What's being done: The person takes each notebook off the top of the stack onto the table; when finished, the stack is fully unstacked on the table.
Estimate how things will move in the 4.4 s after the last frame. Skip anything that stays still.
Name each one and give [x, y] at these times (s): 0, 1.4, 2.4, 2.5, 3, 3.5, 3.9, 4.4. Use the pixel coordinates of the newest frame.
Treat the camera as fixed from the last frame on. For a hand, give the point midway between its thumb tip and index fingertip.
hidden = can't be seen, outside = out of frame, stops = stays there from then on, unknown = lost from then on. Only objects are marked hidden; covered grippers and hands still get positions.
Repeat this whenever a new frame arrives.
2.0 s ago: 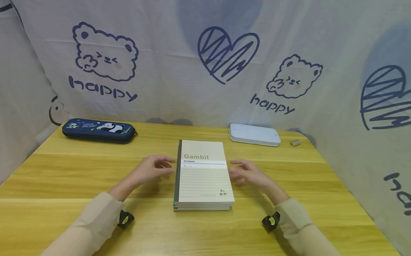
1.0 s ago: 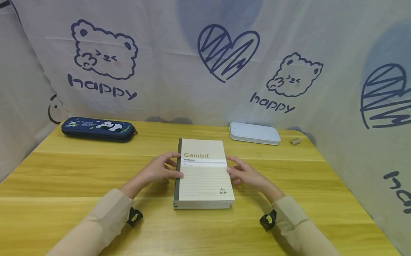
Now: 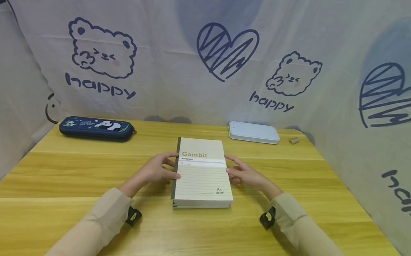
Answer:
beige Gambit notebook: [201, 169] [189, 167] [156, 160] [151, 160] [141, 168] [147, 172] [147, 175] [147, 177]
left hand: [180, 163] [168, 161] [136, 157] [131, 157] [122, 163] [129, 166] [130, 169] [128, 173]

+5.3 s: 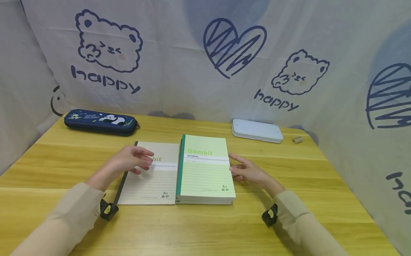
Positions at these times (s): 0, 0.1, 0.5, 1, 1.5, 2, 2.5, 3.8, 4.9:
green Gambit notebook: [205, 166] [205, 166] [205, 166] [205, 166] [205, 166] [205, 166] [201, 166] [182, 168] [158, 163]
left hand: [154, 157] [158, 156] [171, 153] [181, 154] [186, 158] [186, 160] [182, 160] [173, 162] [148, 158]

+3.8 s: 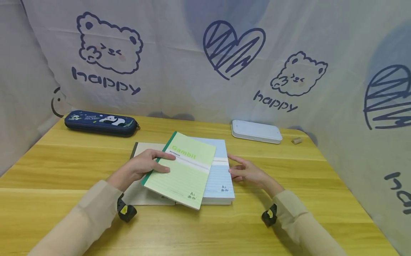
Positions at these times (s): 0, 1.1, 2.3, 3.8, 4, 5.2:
green Gambit notebook: [182, 169] [158, 164] [95, 166] hidden [90, 171] [93, 173]
left hand: [173, 162] [148, 159] [88, 161] unknown

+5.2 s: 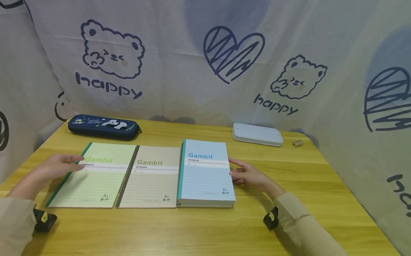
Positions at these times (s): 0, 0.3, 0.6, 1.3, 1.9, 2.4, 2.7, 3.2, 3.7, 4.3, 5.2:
blue Gambit notebook: [206, 170] [206, 170] [206, 170] [206, 170] [206, 170] [206, 170] [206, 169] [204, 170] [199, 171] [191, 173] [152, 174]

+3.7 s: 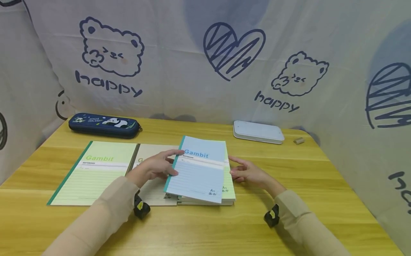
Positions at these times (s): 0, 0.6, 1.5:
blue Gambit notebook: [200, 169] [191, 171] [152, 172]
left hand: [181, 161] [175, 162] [138, 158]

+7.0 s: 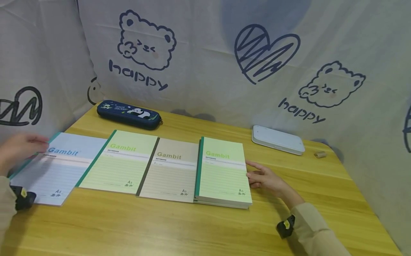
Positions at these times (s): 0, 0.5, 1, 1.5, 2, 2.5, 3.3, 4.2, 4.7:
green Gambit notebook: [223, 169] [223, 169] [223, 169] [223, 169] [223, 169] [223, 169] [221, 169] [211, 171] [196, 172]
left hand: [54, 143] [95, 127] [135, 123] [165, 130] [195, 143] [205, 155] [205, 159] [193, 156] [183, 150]

